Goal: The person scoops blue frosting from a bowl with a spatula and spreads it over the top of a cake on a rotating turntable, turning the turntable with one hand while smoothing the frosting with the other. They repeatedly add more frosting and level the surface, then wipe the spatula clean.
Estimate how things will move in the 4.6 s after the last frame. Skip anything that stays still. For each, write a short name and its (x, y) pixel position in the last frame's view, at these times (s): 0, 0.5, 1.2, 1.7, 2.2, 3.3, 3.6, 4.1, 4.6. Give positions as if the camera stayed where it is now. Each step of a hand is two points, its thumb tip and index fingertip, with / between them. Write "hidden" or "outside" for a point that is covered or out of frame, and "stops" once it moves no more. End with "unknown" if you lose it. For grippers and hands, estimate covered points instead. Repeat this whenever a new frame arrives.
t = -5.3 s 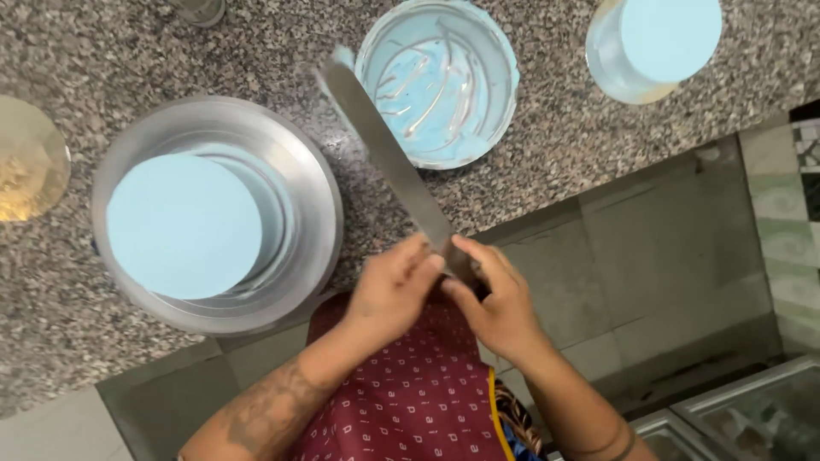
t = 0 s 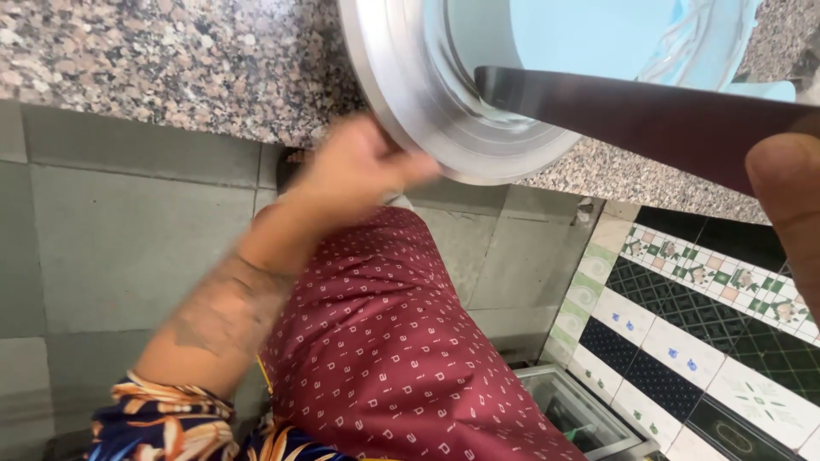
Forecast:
long metal spatula with black handle: hidden hidden (662, 161) (603, 192) (563, 228) (496, 198) (555, 162) (529, 193) (558, 214)
round metal cake turntable: (493, 58) (494, 46) (499, 35) (437, 25) (432, 12) outside outside outside (495, 8)
large blue frosted cake: (564, 32) (562, 21) (539, 24) (450, 13) outside outside outside outside outside
left hand: (433, 164)/(433, 129) (418, 119)/(406, 91) outside (252, 114)/(271, 115) outside (417, 265)/(418, 248) (398, 247)/(399, 228) outside outside

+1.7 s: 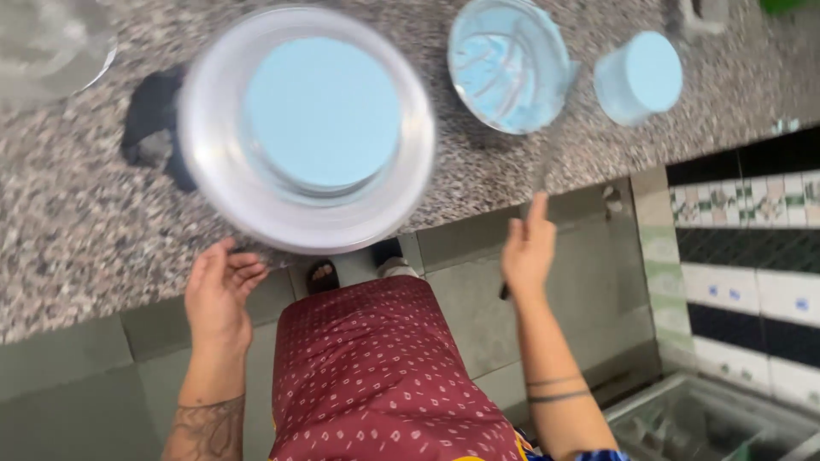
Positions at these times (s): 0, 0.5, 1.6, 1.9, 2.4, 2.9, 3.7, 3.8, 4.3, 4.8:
long metal spatula with black handle: (541, 179) (511, 227) (420, 231) (473, 176) (471, 209) (502, 217) (129, 256) (160, 261) (463, 260) (465, 244)
round metal cake turntable: (307, 131) (290, 129) (260, 128) (260, 128) (267, 102) (311, 113) (311, 113) (311, 113) (267, 176) (289, 171)
large blue frosted cake: (322, 115) (294, 118) (263, 114) (263, 114) (265, 87) (324, 91) (324, 91) (324, 91) (267, 163) (293, 171)
black cloth: (156, 128) (156, 128) (156, 128) (156, 128) (156, 128) (156, 128) (115, 252) (122, 234) (109, 217) (109, 217)
left hand: (212, 249)/(230, 242) (154, 174)/(177, 160) (379, 313)/(380, 297) (358, 303)/(359, 287) (151, 188)/(175, 174) (38, 110)/(66, 100) (165, 248)/(166, 228) (154, 223)/(159, 235) (118, 75)/(137, 104) (389, 374)/(390, 351)
right hand: (515, 222)/(542, 194) (499, 276)/(515, 245) (432, 271)/(438, 221) (466, 221)/(477, 187) (454, 263)/(463, 235) (484, 258)/(505, 226) (257, 307)/(199, 262) (282, 310)/(221, 273) (467, 317)/(463, 311) (463, 313)/(452, 293)

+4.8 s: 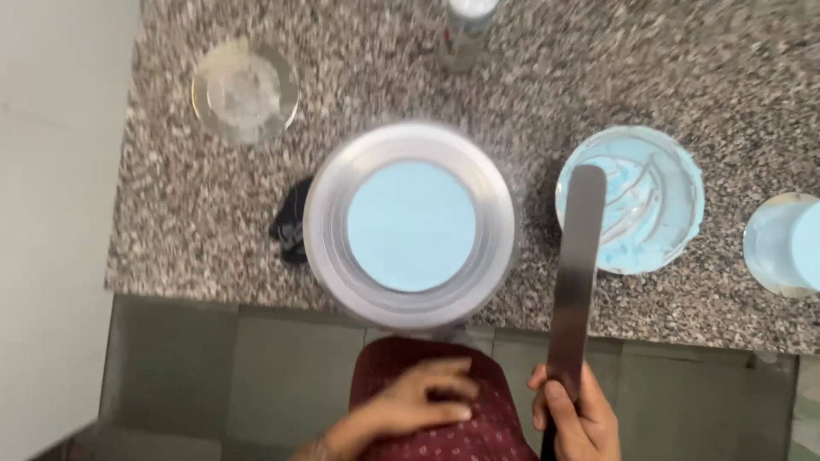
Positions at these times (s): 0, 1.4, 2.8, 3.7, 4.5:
long metal spatula with black handle: (571, 314) (504, 330) stops
left hand: (466, 418)/(472, 396) (558, 400)/(563, 368) (552, 400)/(556, 368) (552, 402)/(557, 370) (554, 407)/(563, 373)
right hand: (555, 385)/(547, 359) (528, 415)/(527, 355) (531, 413)/(529, 349) (533, 417)/(532, 349) (536, 421)/(538, 353)

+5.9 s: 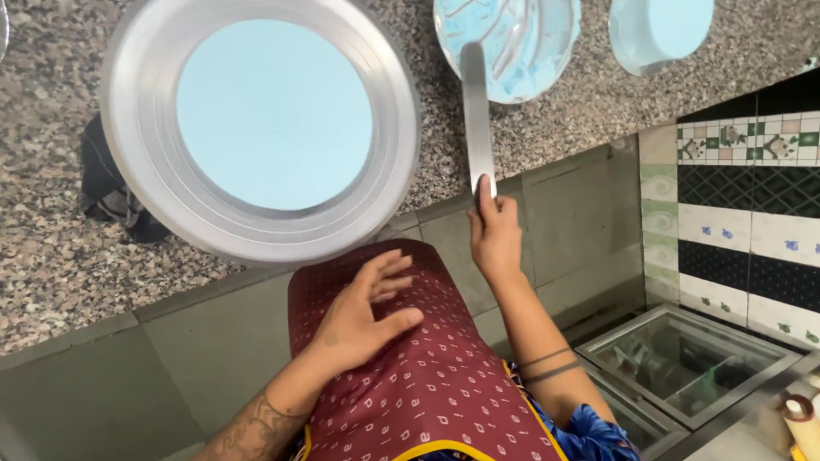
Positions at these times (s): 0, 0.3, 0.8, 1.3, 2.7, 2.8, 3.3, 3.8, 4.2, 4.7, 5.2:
long metal spatula with black handle: (480, 160) (468, 193) (524, 195) (240, 243) (720, 217) (713, 228) (669, 173) (624, 164) (675, 144) (601, 184) (529, 206)
round metal cake turntable: (260, 115) (203, 140) (139, 153) (139, 153) (139, 153) (139, 153) (130, 133) (163, 100) (168, 76) (203, 81) (212, 92)
large blue frosted cake: (274, 115) (225, 117) (109, 149) (109, 149) (109, 149) (109, 149) (115, 122) (161, 88) (176, 59) (207, 54) (191, 79)
black cloth: (110, 190) (110, 190) (28, 190) (114, 240) (33, 105) outside outside stops
left hand: (420, 317)/(397, 250) (295, 271)/(289, 243) (121, 186)/(86, 165) (159, 230)/(155, 201) (138, 101)/(89, 55) (105, 94)/(44, 55) (247, 178)/(244, 156) (231, 156)/(243, 138) (246, 168)/(260, 166) (176, 197)/(188, 191) outside/(36, 37)
right hand: (471, 213)/(483, 178) (467, 246)/(474, 214) (495, 242)/(487, 235) (306, 295)/(286, 270) (654, 247)/(655, 236) (642, 250)/(644, 239) (575, 221)/(578, 201) (547, 207)/(545, 180) (599, 181)/(597, 159) (550, 223)/(543, 200) (531, 244)/(548, 192)

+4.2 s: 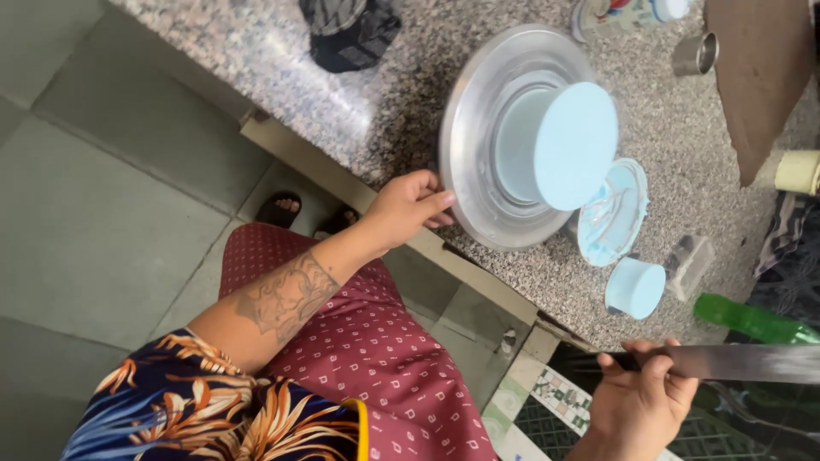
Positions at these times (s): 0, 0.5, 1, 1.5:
long metal spatula with black handle: (724, 362) (637, 361) (577, 346) (542, 355)
round metal cake turntable: (519, 137) (505, 144) (482, 146) (466, 160)
large blue frosted cake: (560, 146) (533, 141) (485, 132) (461, 145)
left hand: (450, 195)/(450, 198) (383, 171)/(384, 172) (416, 32)/(419, 38) (452, 343)/(455, 313)
right hand: (666, 358)/(670, 345) (594, 366)/(595, 348) (573, 372)/(586, 345) (551, 379)/(551, 329)

